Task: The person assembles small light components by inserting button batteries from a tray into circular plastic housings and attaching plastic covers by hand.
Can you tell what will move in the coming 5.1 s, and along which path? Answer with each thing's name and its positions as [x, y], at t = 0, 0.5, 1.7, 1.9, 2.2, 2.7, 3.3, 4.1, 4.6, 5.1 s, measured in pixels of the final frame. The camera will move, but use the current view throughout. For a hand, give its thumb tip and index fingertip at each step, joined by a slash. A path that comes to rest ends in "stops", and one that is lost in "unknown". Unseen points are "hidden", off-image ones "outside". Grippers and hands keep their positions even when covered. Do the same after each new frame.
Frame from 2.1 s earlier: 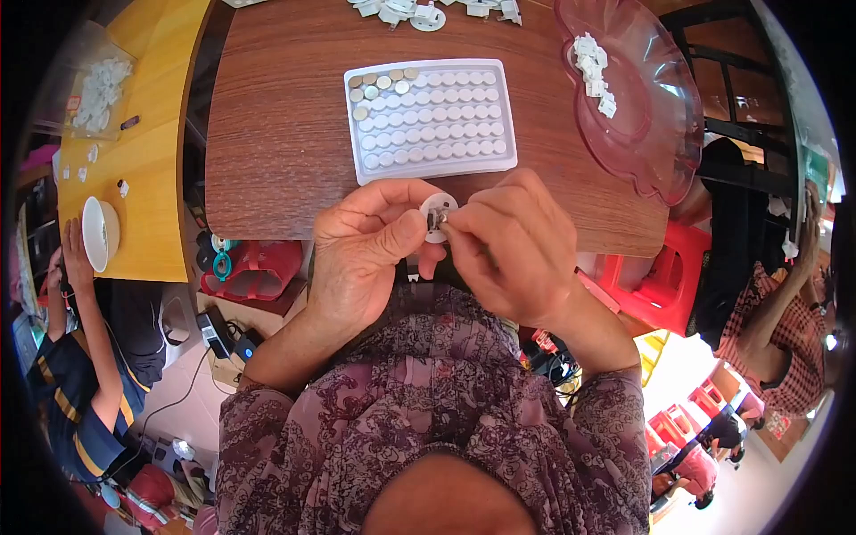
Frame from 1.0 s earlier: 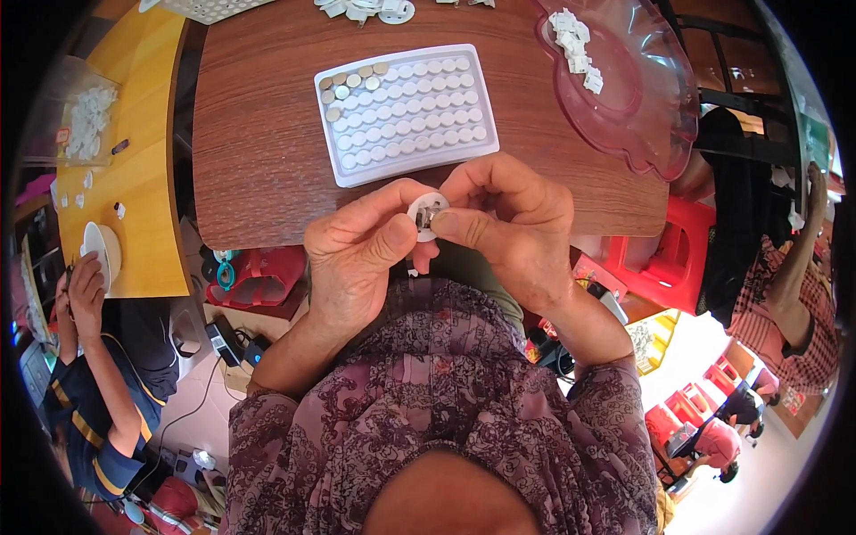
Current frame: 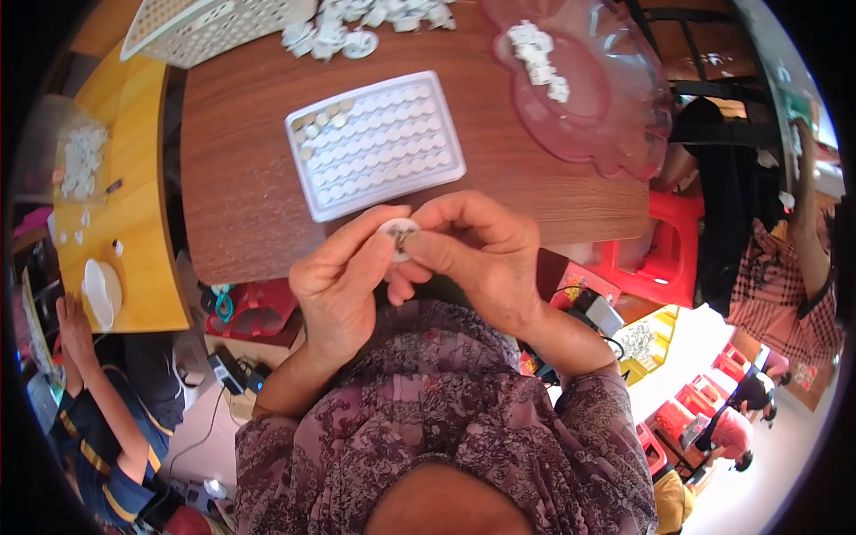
round white plastic light housing: [399, 239] [397, 228] [408, 220] [412, 218] [422, 199] [405, 171] [423, 186] stops
small white plastic cover: [559, 91] [559, 91] [549, 86] [554, 87] [550, 111] [442, 209] [457, 226] [450, 220] [445, 233] [446, 235]
left hand: [387, 238]/[400, 209] [385, 228]/[403, 201] [406, 223]/[409, 193] [414, 225]/[414, 190] [435, 222]/[422, 172] [425, 194]/[403, 142] [439, 212]/[422, 156] [431, 223]/[413, 162] [438, 232]/[420, 165] [434, 229]/[419, 166]
right hand: [418, 236]/[418, 223] [414, 231]/[420, 223] [557, 96]/[567, 103] [562, 93]/[566, 102] [568, 133]/[575, 127] [479, 236]/[473, 214] [472, 225]/[460, 199] [469, 217]/[469, 215] [458, 237]/[455, 213] [455, 239]/[453, 218]

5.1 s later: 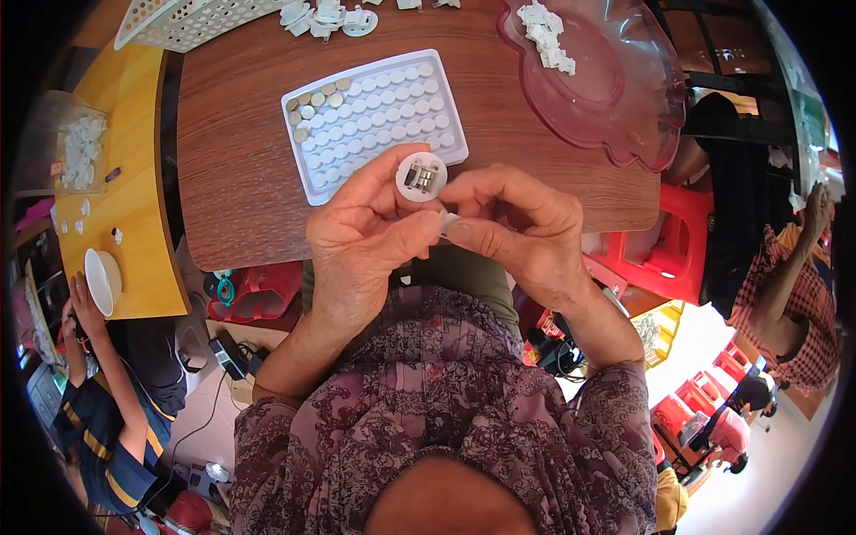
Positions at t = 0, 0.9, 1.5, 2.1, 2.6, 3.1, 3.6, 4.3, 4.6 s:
round white plastic light housing: [421, 177] [428, 193] [430, 196] [435, 196] [434, 202] [428, 209] [424, 213] outside hidden
small white plastic cover: [448, 225] [462, 193] [432, 204] [434, 202] [434, 206] [428, 212] hidden hidden hidden
left hand: [434, 218]/[421, 151] [398, 195]/[425, 165] [411, 206]/[429, 170] [415, 205]/[435, 171] [413, 210]/[434, 175] [412, 211]/[429, 184] [414, 221]/[425, 192] outside unknown
right hand: [458, 229]/[455, 207] [473, 196]/[475, 179] [454, 214]/[455, 191] [457, 208]/[458, 189] [456, 217]/[450, 185] [443, 224]/[452, 197] [439, 220]/[447, 215] [415, 41]/[413, 25] [372, 21]/[370, 14]

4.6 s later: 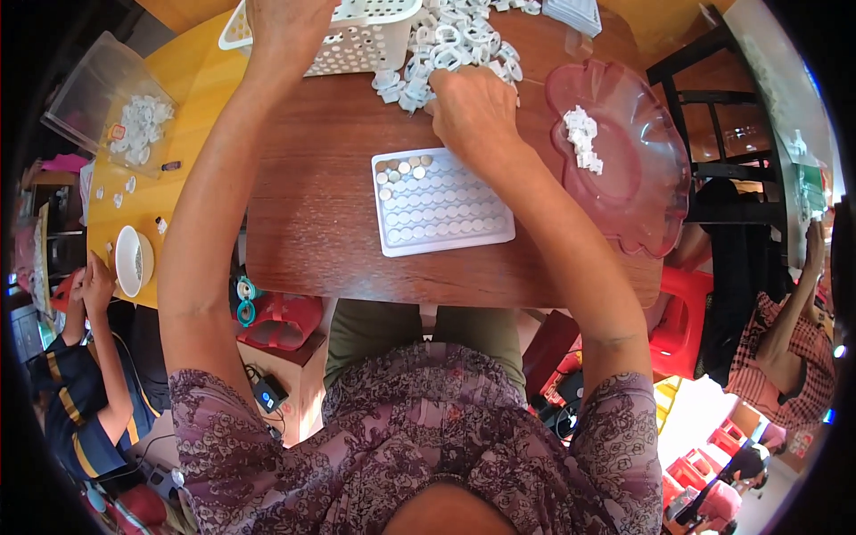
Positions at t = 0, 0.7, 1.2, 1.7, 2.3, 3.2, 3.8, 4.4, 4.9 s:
round white plastic light housing: [432, 106] [444, 151] [462, 217] [466, 244] [422, 279] [420, 269] [447, 281] [452, 291] [434, 294]
silver button battery: [385, 194] [385, 194] [385, 194] [385, 194] [385, 194] [433, 246] [446, 282] hidden hidden
left hand: outside [386, 164]/[389, 130] [443, 218]/[447, 185] [456, 241]/[474, 214] [414, 280]/[427, 256] [396, 270]/[415, 246] [432, 284]/[442, 260] [436, 289]/[451, 270] [412, 293]/[439, 266]
right hand: [447, 106]/[445, 99] [470, 146]/[466, 139] [474, 206]/[469, 195] [474, 222]/[468, 213] [438, 170]/[432, 158] [446, 238]/[449, 232] [466, 294]/[463, 268] [463, 286]/[474, 274] [444, 299]/[450, 280]

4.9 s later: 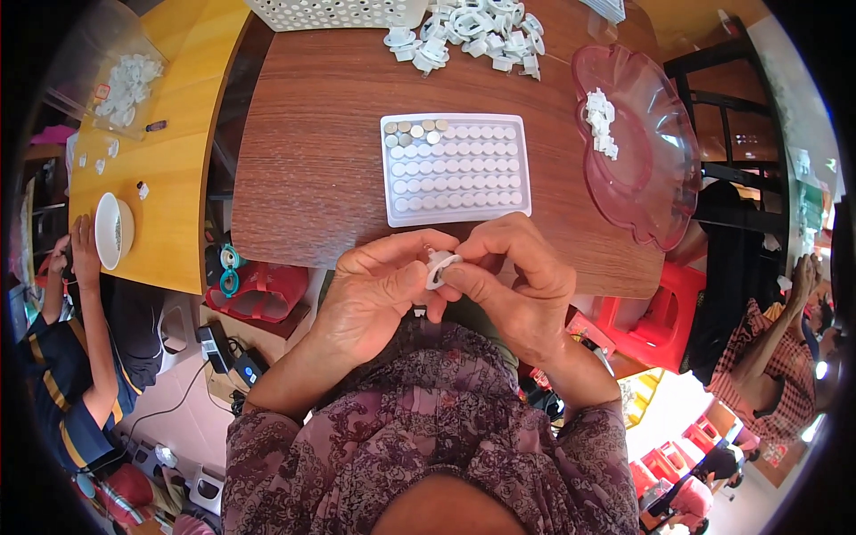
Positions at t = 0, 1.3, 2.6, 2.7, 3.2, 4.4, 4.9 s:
round white plastic light housing: [443, 269] [418, 253] [460, 257] [461, 257] [462, 243] [450, 199] [474, 222]
silver button battery: hidden [421, 255] [460, 262] [461, 262] hidden [498, 206] [490, 224]
left hand: [421, 267]/[450, 237] [386, 230]/[427, 232] [436, 248]/[460, 233] [437, 247]/[461, 231] [452, 239]/[460, 207] [427, 181]/[455, 172] [452, 201]/[478, 198]
right hand: [455, 274]/[463, 254] [464, 174]/[463, 160] [467, 277]/[480, 262] [469, 275]/[481, 262] [485, 259]/[504, 233] [498, 217]/[501, 200] [499, 235]/[506, 214]

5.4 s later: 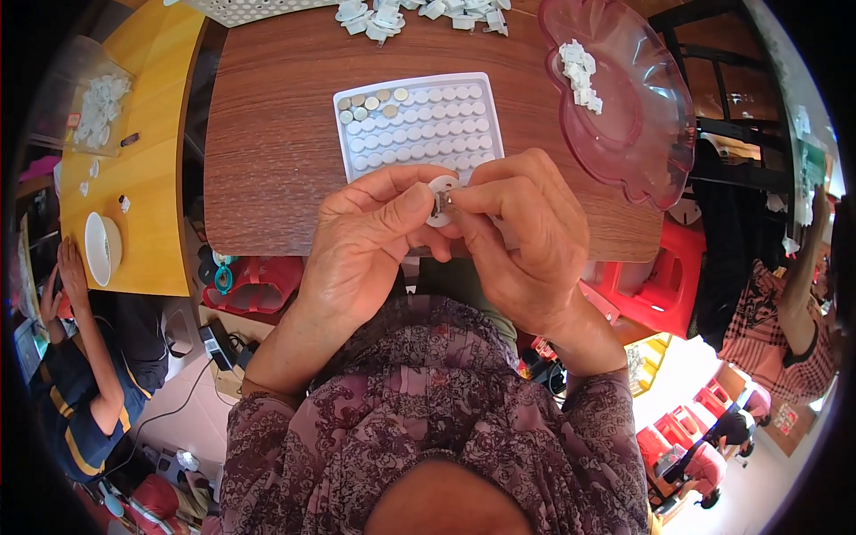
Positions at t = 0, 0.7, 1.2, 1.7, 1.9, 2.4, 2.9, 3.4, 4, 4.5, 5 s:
round white plastic light housing: [443, 201] [444, 215] [443, 223] [444, 227] [443, 228] [413, 230] [381, 216] [393, 216] [437, 220] [443, 228] [448, 231]
silver button battery: [444, 201] [443, 215] [444, 223] [432, 226] [427, 227] [413, 231] [381, 217] [393, 217] hidden hidden hidden
silver button battery: [400, 94] [400, 94] [400, 94] [400, 94] [400, 94] [400, 94] hidden hidden [444, 215] [449, 224] [450, 231]
left hand: [416, 184]/[447, 172] [426, 202]/[448, 186] [423, 208]/[448, 196] [425, 216]/[450, 201] [424, 222]/[447, 200] [379, 221]/[415, 198] [342, 203]/[387, 189] [353, 199]/[400, 188] [403, 199]/[442, 192] [414, 209]/[451, 206] [423, 220]/[452, 208]
right hand: [467, 203]/[470, 196] [465, 220]/[464, 211] [464, 229]/[465, 218] [454, 233]/[465, 217] [451, 225]/[464, 213] [436, 199]/[441, 187] [417, 99]/[414, 90] [429, 113]/[433, 103] [465, 240]/[465, 207] [467, 223]/[470, 208] [471, 257]/[476, 217]

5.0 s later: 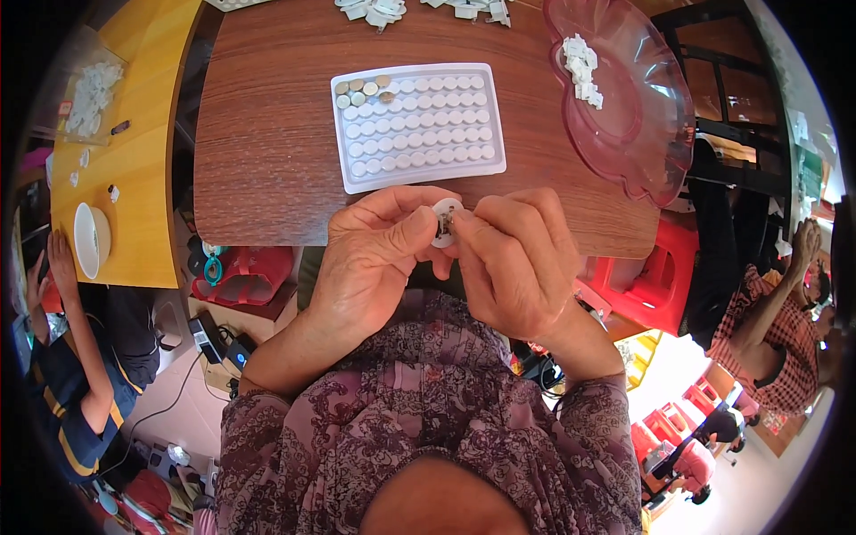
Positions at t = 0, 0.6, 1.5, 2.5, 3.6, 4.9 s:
round white plastic light housing: [445, 222] [451, 228] [456, 223] [466, 203] [451, 203] [443, 201]
left hand: [420, 210]/[450, 199] [434, 224]/[454, 204] [440, 219]/[461, 197] [434, 200]/[457, 172] [436, 197]/[439, 165] [424, 184]/[437, 170]
right hand: [469, 249]/[475, 209] [469, 234]/[474, 220] [465, 224]/[482, 224] [484, 205]/[492, 209] [469, 211]/[474, 216] [458, 211]/[462, 215]

